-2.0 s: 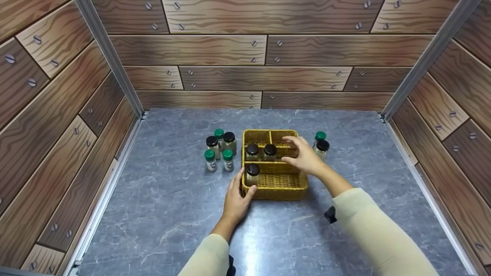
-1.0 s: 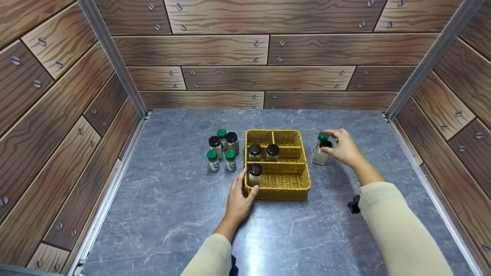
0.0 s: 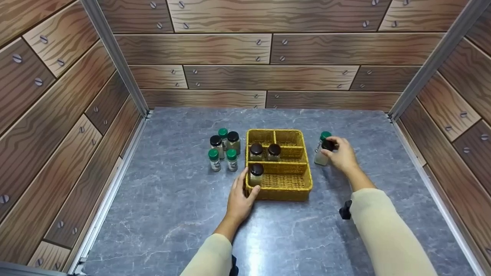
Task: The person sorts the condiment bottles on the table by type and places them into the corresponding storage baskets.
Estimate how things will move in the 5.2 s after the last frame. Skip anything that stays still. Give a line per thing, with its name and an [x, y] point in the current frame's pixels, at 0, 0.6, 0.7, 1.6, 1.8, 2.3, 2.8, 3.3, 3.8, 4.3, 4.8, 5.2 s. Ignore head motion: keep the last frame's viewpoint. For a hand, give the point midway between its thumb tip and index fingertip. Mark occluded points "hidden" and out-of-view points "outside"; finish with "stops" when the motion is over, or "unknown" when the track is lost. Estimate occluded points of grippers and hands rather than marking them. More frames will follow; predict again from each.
black-lidded spice jar: [324, 154] [324, 155] [324, 155] [324, 157] [324, 158] [327, 165] [326, 167] [322, 167] [309, 169] [297, 173] [285, 175] [278, 175]
right hand: [329, 148] [329, 150] [329, 150] [329, 153] [330, 154] [331, 157] [329, 159] [324, 159] [313, 163] [302, 168] [289, 171] [282, 172]

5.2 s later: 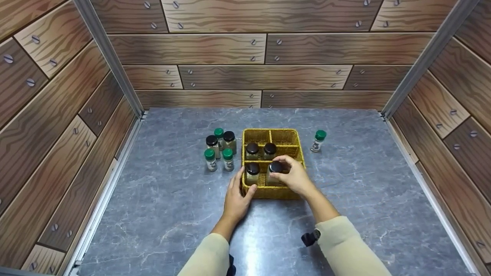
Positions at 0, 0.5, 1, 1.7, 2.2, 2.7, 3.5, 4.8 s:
right hand: [278, 171] [275, 173] [277, 174] [277, 173] [277, 173] [277, 172] [284, 170] [326, 141]

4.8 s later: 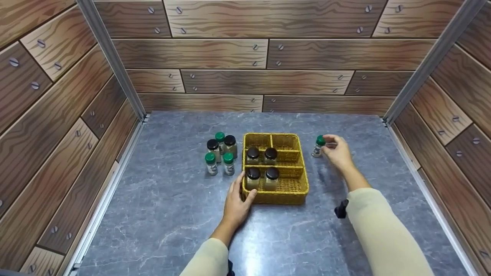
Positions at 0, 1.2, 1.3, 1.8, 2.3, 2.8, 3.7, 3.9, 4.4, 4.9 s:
green-capped spice bottle: [318, 146] [319, 146] [318, 146] [320, 147] [318, 148] [315, 142] [296, 137] [291, 138] [284, 141] [282, 143]
right hand: [327, 146] [325, 143] [325, 144] [326, 145] [325, 144] [320, 139] [303, 133] [298, 135] [290, 139] [288, 142]

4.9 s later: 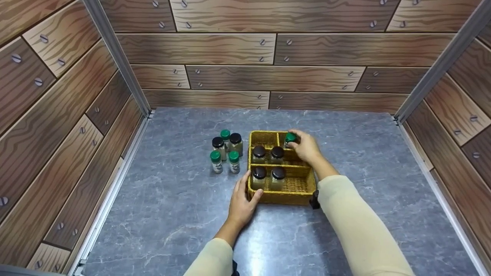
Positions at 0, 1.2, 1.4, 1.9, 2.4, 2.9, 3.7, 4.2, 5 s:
right hand: [295, 141] [295, 141] [296, 141] [300, 142] [301, 154] [308, 169] [307, 178] stops

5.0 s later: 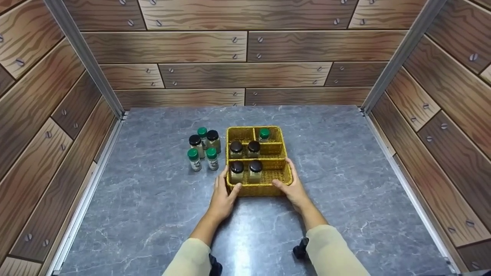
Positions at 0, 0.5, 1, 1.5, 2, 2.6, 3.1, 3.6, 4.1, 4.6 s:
left hand: [242, 177] [238, 180] [213, 179] [199, 164] [200, 153] [204, 155] stops

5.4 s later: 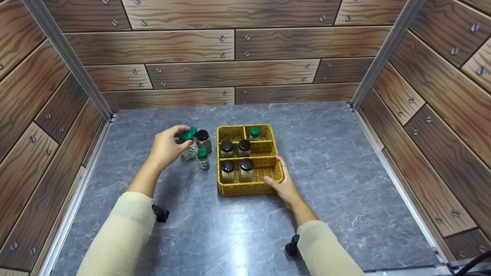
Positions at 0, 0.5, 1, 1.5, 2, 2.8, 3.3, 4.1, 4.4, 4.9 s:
green-capped spice bottle: [189, 143] [203, 130] [220, 129] [226, 131] stops
left hand: [200, 139] [214, 126] [231, 125] [238, 128] [238, 134] [237, 136] [237, 133] [227, 135] [223, 140] [217, 149]

